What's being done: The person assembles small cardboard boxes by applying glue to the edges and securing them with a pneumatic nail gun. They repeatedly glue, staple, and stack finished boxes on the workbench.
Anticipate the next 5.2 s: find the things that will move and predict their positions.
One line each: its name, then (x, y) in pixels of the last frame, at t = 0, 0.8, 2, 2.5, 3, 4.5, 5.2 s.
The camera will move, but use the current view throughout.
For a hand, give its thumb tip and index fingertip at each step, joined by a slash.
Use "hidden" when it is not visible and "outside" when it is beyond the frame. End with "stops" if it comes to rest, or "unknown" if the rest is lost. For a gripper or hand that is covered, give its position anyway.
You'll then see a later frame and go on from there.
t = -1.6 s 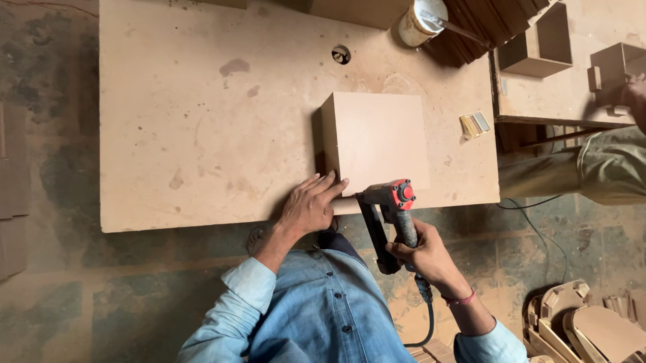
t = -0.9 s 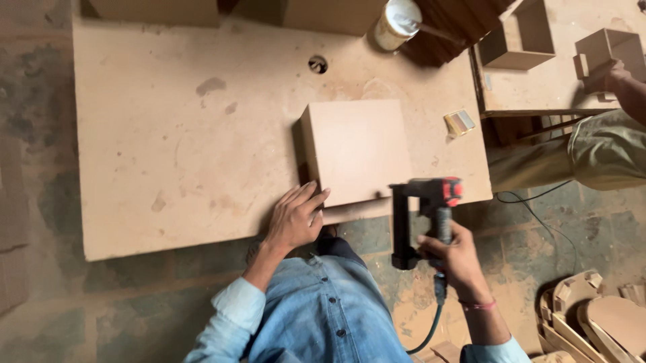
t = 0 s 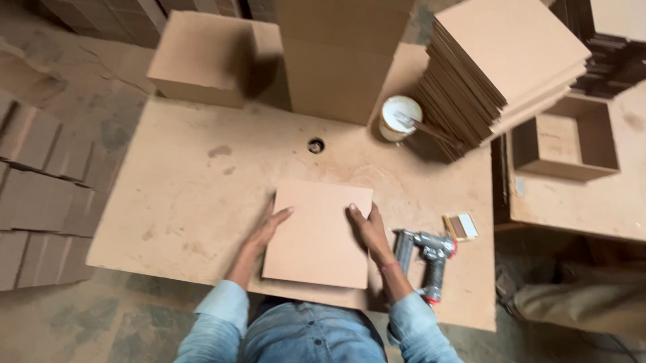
square cardboard box: (319, 234) (262, 192) (286, 232) (284, 239) (282, 233) (293, 243) (287, 242)
glue spreader: (426, 128) (426, 128) (409, 139) (409, 189) (353, 252) (257, 318) (297, 314)
left hand: (289, 208)/(283, 191) (197, 193)/(211, 167) (240, 238)/(244, 211) (236, 236)/(239, 212) (234, 231)/(238, 207) (240, 235)/(258, 225) (259, 267)/(260, 255)
right hand: (359, 206)/(368, 196) (329, 193)/(331, 181) (418, 158)/(414, 159) (422, 201)/(414, 197) (387, 255)/(362, 242) (273, 353)/(272, 323) (306, 338)/(307, 314)

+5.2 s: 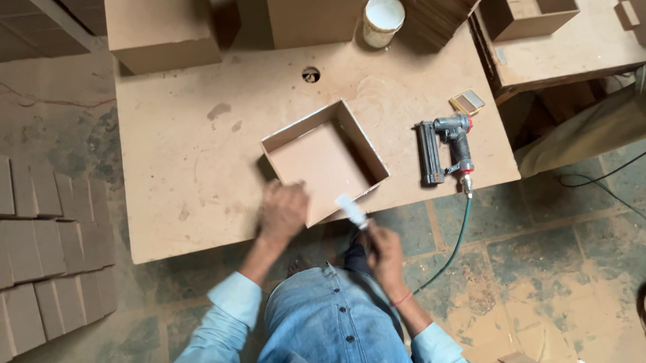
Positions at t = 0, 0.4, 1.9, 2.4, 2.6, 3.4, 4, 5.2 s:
square cardboard box: (325, 161) (325, 163) (350, 162) (351, 163) (349, 163) (329, 160) (302, 151) (337, 152)
glue spreader: (360, 220) (392, 195) (416, 206) (433, 110) (422, 40) (415, 19) stops
flat square cardboard panel: outside outside outside outside outside outside (387, 126) (344, 139)
left hand: (307, 195)/(303, 184) (275, 185)/(292, 166) (291, 216)/(286, 205) (340, 213)/(322, 182) (356, 223)/(357, 192) (325, 210)/(325, 196) (356, 203)/(310, 164) (310, 199)/(292, 180)
right hand: (373, 241)/(367, 220) (402, 219)/(400, 201) (419, 228)/(417, 220) (445, 141)/(444, 117) (435, 63)/(430, 45) outside (427, 146)/(427, 136) (390, 183)/(390, 171)

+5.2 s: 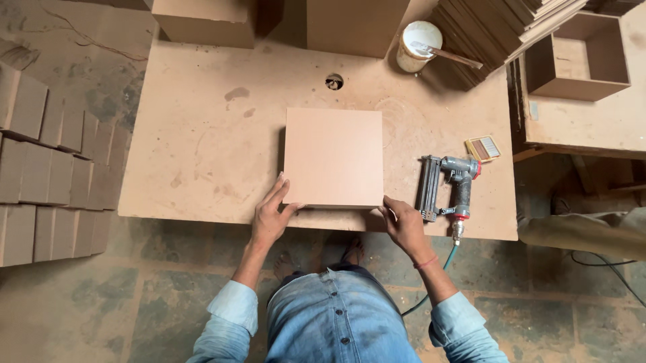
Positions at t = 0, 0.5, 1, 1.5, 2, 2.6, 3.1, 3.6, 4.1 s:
pneumatic nail gun: (450, 185) (450, 185) (450, 186) (422, 227) (405, 230) (351, 227) (349, 230) (305, 225) (299, 226)
square cardboard box: (333, 165) (334, 163) (332, 162) (331, 162) (329, 162) (323, 162) (318, 162) (311, 160) (311, 160)
left hand: (299, 203)/(286, 180) (296, 207)/(284, 183) (297, 207)/(285, 184) (304, 207)/(294, 183) (308, 207)/(298, 185) (296, 203)/(296, 186) (299, 204)/(299, 187) (281, 212)/(296, 187) (283, 211)/(299, 187)
right hand: (380, 209)/(385, 197) (385, 213)/(384, 201) (447, 199)/(453, 199) (417, 251)/(421, 235) (400, 255)/(405, 236) (353, 254)/(359, 235) (351, 256)/(357, 241) (315, 254)/(321, 230) (308, 255)/(315, 231)

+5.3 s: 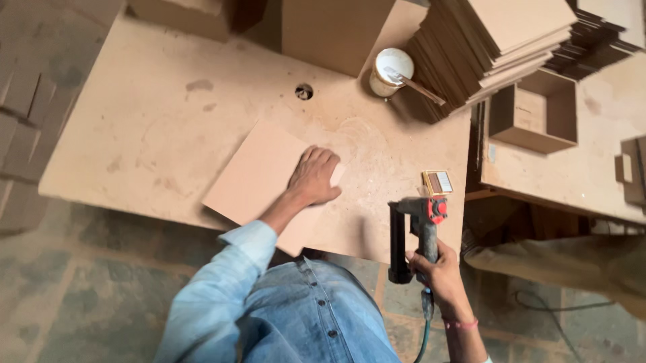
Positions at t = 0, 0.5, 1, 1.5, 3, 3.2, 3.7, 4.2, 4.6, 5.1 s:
pneumatic nail gun: (419, 232) (385, 181) (376, 180) (373, 172) (354, 195) (355, 194) (339, 225) (337, 229) (349, 226) (442, 216)
square cardboard box: (271, 189) (268, 192) (267, 191) (260, 184) (273, 181) (274, 179) (278, 175) (278, 175) (278, 177) (303, 175)
flat square cardboard panel: (271, 187) (268, 190) (266, 189) (261, 182) (274, 177) (275, 175) (279, 171) (279, 171) (279, 173) (302, 173)
left hand: (337, 189)/(336, 160) (333, 189)/(325, 166) (333, 189)/(326, 165) (271, 122)/(246, 119) (275, 117)/(252, 114) (275, 117)/(253, 114) (274, 113)/(256, 111) (274, 114)/(256, 112) (271, 115)/(254, 114) (361, 221)/(364, 208)
right hand: (408, 256)/(410, 241) (389, 209)/(383, 190) (383, 206)/(376, 190) (380, 198)/(372, 179) (372, 221)/(362, 203) (372, 220)/(364, 205) (361, 251)/(348, 231) (356, 256)/(343, 237) (370, 254)/(365, 238) (438, 248)/(438, 231)

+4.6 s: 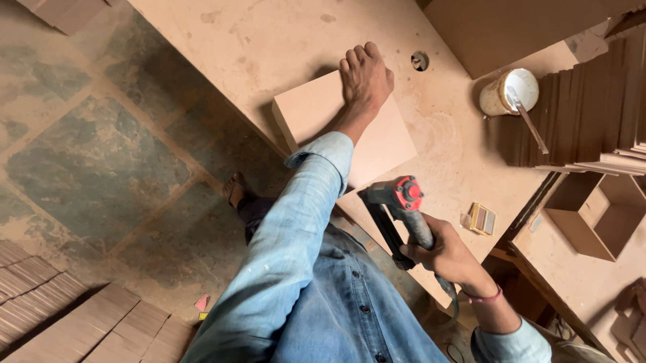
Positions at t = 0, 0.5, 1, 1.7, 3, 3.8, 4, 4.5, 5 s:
pneumatic nail gun: (398, 214) (482, 255) (480, 207) (469, 182) (413, 212) (401, 223) (411, 234) (382, 269) (379, 270)
square cardboard box: (343, 128) (372, 141) (361, 139) (359, 130) (367, 132) (368, 131) (367, 132) (373, 156) (373, 157)
flat square cardboard panel: (346, 125) (373, 139) (363, 136) (362, 128) (369, 129) (371, 127) (371, 128) (377, 157) (377, 157)
left hand: (382, 66)/(369, 54) (398, 215)/(406, 204) (393, 191)/(415, 154) (395, 180)/(412, 154) (348, 203)/(347, 186) (337, 204)/(341, 179) (319, 148)/(325, 107) (314, 173)/(319, 151) (312, 171)/(319, 152)
right hand: (404, 249)/(405, 233) (461, 280)/(467, 265) (466, 235)/(470, 214) (465, 214)/(465, 193) (416, 247)/(412, 221) (405, 259)/(402, 236) (403, 266)/(407, 252) (355, 287)/(371, 269) (353, 287)/(371, 269)

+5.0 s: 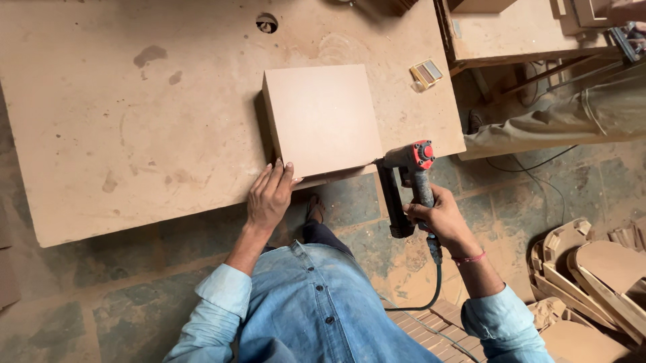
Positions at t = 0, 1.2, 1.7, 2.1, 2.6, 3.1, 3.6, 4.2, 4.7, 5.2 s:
pneumatic nail gun: (409, 182) (341, 194) (363, 189) (426, 139) (381, 100) (386, 82) stops
square cardboard box: (321, 123) (313, 123) (315, 123) (323, 125) (319, 162) outside outside outside outside outside
flat square cardboard panel: (324, 120) (317, 120) (318, 120) (326, 122) (322, 160) outside outside outside outside outside
left hand: (299, 178)/(288, 162) (276, 196)/(288, 166) (281, 194)/(288, 167) (297, 141)/(268, 113) (296, 208)/(275, 196) (120, 97)/(89, 64) outside outside outside (164, 97)/(135, 77)
right hand: (406, 209)/(403, 186) (345, 226)/(342, 199) (362, 217)/(367, 209) (428, 147)/(421, 138) (393, 109)/(394, 104) outside outside outside outside unknown

